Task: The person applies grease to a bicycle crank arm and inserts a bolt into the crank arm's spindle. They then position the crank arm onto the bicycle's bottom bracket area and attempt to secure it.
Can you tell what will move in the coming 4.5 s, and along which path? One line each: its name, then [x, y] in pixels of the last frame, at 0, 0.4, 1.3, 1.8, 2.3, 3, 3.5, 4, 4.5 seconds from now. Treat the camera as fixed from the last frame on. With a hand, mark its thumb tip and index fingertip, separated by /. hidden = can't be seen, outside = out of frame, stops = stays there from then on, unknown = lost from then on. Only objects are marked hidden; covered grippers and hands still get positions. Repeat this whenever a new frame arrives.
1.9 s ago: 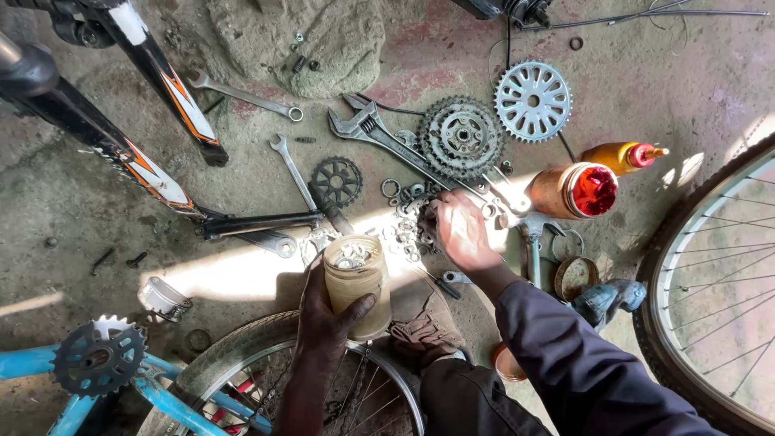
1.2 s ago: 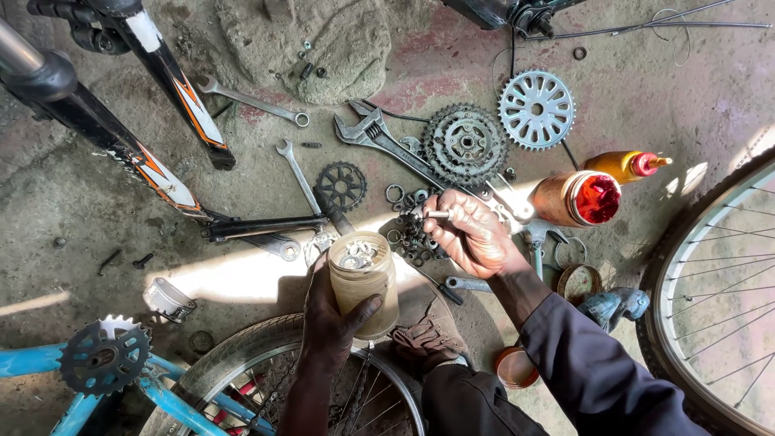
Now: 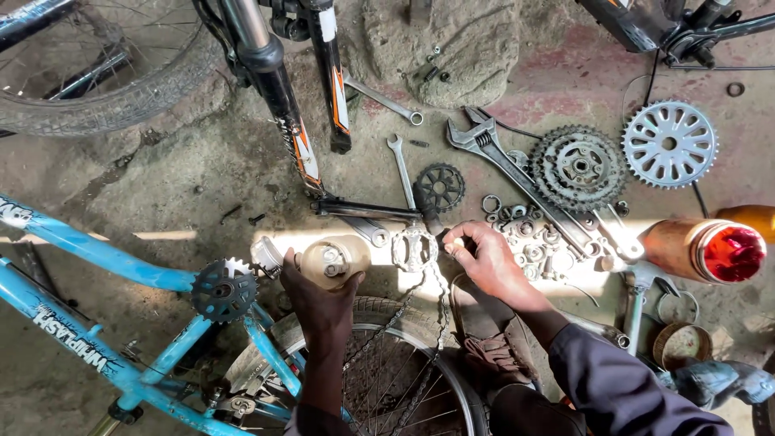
beige plastic jar of small parts: [333, 263] [325, 273] [326, 284] [326, 284] [326, 284] [326, 284] [347, 272] [286, 299] hidden
black crank arm with pedal: [369, 211] [369, 211] [403, 281] [423, 282] [420, 276] [397, 275] [468, 200] [444, 236] [242, 280]
steel bolt: [453, 246] [447, 250] [428, 266] [420, 264] [427, 260] [418, 255] hidden hidden hidden
left hand: [360, 274]/[290, 251] [356, 281]/[285, 266] [348, 265]/[386, 252] [395, 273]/[417, 278] [418, 274]/[431, 268] [350, 260]/[379, 246] [384, 283]/[305, 255] [332, 297]/[251, 259] outside
right hand: [445, 245]/[445, 240] [441, 233]/[435, 227] [447, 284]/[427, 260] [428, 282]/[429, 267] [434, 276]/[433, 258] [430, 282]/[434, 256] [469, 228]/[491, 251] [456, 257]/[427, 266] outside/[205, 372]

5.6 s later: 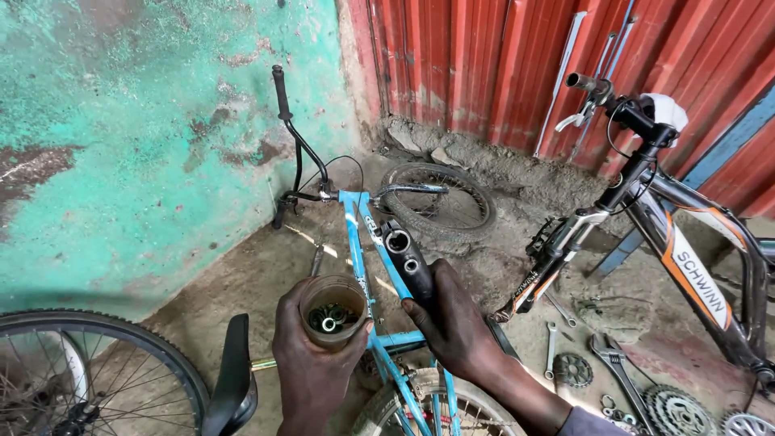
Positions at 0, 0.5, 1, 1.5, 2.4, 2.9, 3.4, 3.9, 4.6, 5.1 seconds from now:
beige plastic jar of small parts: [332, 311] [349, 300] [349, 297] [350, 299] [354, 298] [357, 303] [355, 303] [364, 305] [399, 299] outside
black crank arm with pedal: [413, 274] [422, 255] [437, 284] [443, 273] [428, 275] [437, 293] [439, 302] [438, 303] [503, 271] [670, 389]
left hand: [368, 328]/[315, 280] [379, 322]/[328, 276] [377, 316]/[326, 273] [378, 318]/[327, 274] [387, 318]/[334, 271] [410, 325]/[346, 272] [413, 326]/[345, 277] [415, 326]/[356, 279] [432, 330]/[376, 273] outside
right hand: [411, 304]/[425, 290] [410, 294]/[417, 288] [439, 261]/[422, 284] [441, 256]/[427, 280] [427, 285]/[419, 284] [434, 289]/[425, 289] [441, 281]/[423, 300] [434, 294]/[427, 304] [503, 266]/[489, 280] [658, 411]/[664, 403]

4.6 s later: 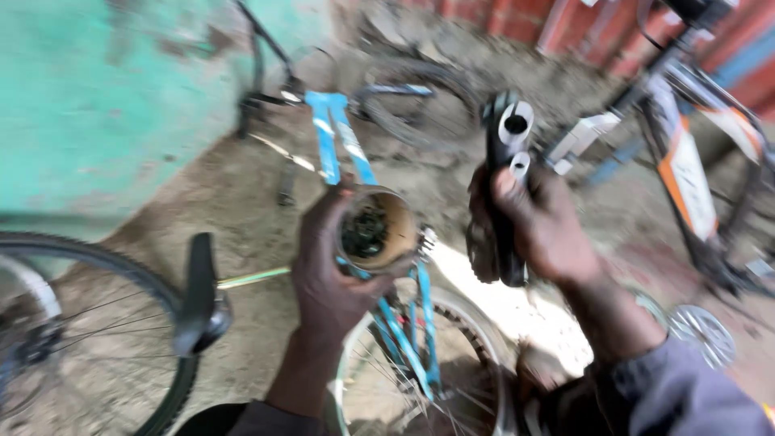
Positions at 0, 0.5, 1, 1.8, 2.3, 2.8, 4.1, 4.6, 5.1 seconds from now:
beige plastic jar of small parts: [375, 229] [372, 377] [435, 351] [575, 293] [580, 305] [567, 305] [569, 312] [588, 308] [588, 308]
black crank arm with pedal: [509, 188] [643, 297] [614, 267] [646, 267] stops
steel bolt with nut: hidden hidden hidden hidden [599, 390] hidden [603, 389] [601, 396] [595, 353]
left hand: [415, 256]/[346, 191] [326, 356]/[346, 351] unknown
right hand: [505, 180]/[484, 197] [624, 317]/[629, 309] [598, 292]/[610, 293] [520, 328]/[520, 309] [608, 397]/[618, 394] [575, 365]/[577, 357] [600, 384]/[604, 381] [603, 401]/[612, 405] [610, 371]/[612, 353]

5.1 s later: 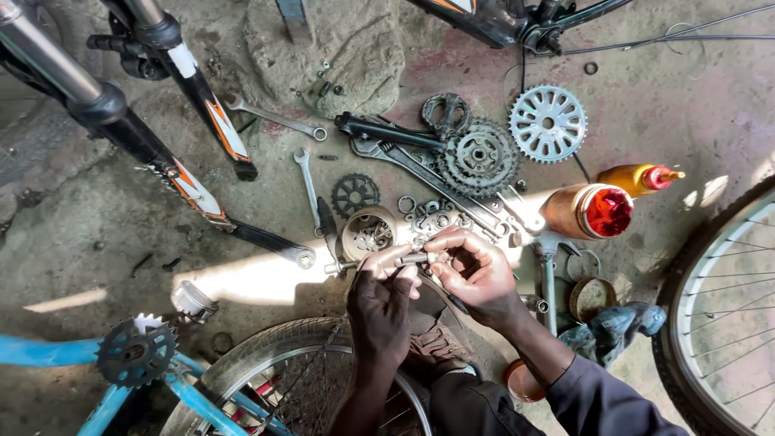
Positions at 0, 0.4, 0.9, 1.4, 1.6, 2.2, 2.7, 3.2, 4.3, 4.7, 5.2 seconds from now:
black crank arm with pedal: [392, 133] [392, 133] [392, 133] [392, 133] [392, 133] [379, 135] [224, 309] [242, 312] [234, 334] [238, 335] hidden
steel bolt with nut: [417, 258] [414, 264] [415, 264] [422, 250] [427, 227] hidden hidden [288, 272] [347, 250] [326, 277] outside
left hand: [407, 274]/[397, 258] [400, 276]/[406, 266] [398, 277]/[408, 272] [375, 275]/[357, 269] [376, 277]/[326, 230] [328, 263]/[314, 244] [158, 289]/[245, 241] [202, 297]/[264, 246] [202, 300]/[272, 245] [208, 306]/[265, 248] outside
right hand: [439, 273]/[430, 252] [421, 278]/[418, 260] [417, 279]/[411, 256] [429, 263]/[424, 242] [437, 244]/[436, 225] [394, 148]/[407, 140] [339, 277]/[337, 219] [310, 293]/[293, 268] [355, 284]/[343, 255] [335, 307]/[326, 268] outside

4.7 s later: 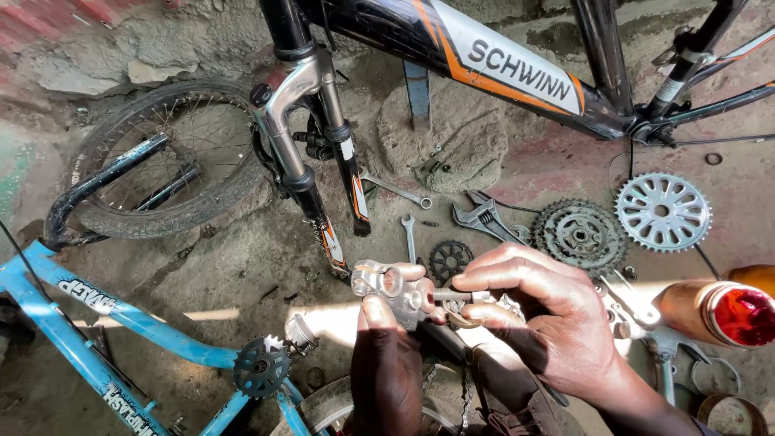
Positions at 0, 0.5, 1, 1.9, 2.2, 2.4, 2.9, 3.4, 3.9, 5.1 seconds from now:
black crank arm with pedal: [414, 312] outside outside outside outside outside outside outside outside outside
steel bolt with nut: [460, 296] [384, 377] hidden hidden hidden hidden hidden outside outside hidden
left hand: [378, 304]/[413, 273] outside/[264, 392] unknown
right hand: [468, 317]/[464, 285] [417, 421]/[407, 399] unknown

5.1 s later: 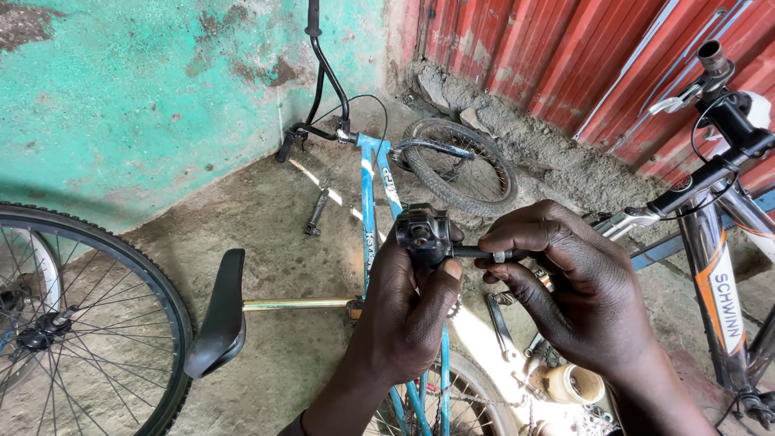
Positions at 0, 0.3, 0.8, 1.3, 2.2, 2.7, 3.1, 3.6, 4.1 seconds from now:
black crank arm with pedal: [425, 243] [423, 247] [432, 255] [425, 247] [429, 252] [431, 256] [410, 247] [429, 266] [423, 261]
steel bolt with nut: [481, 253] [480, 253] [483, 253] [481, 251] [473, 257] [477, 265] [466, 248] [474, 247] [474, 256]
left hand: [448, 274]/[457, 238] [449, 275]/[457, 239] [455, 279]/[455, 243] [453, 272]/[458, 242] [452, 276]/[452, 252] [463, 278]/[456, 266] [448, 259]/[445, 247] [442, 270]/[450, 239] [444, 279]/[452, 248]
right hand: [491, 273]/[489, 248] [487, 274]/[485, 248] [495, 255]/[491, 255] [491, 267]/[488, 244] [493, 252]/[496, 275] [505, 242]/[516, 308] [475, 282]/[478, 234] [486, 266]/[485, 233] [481, 271]/[487, 252]

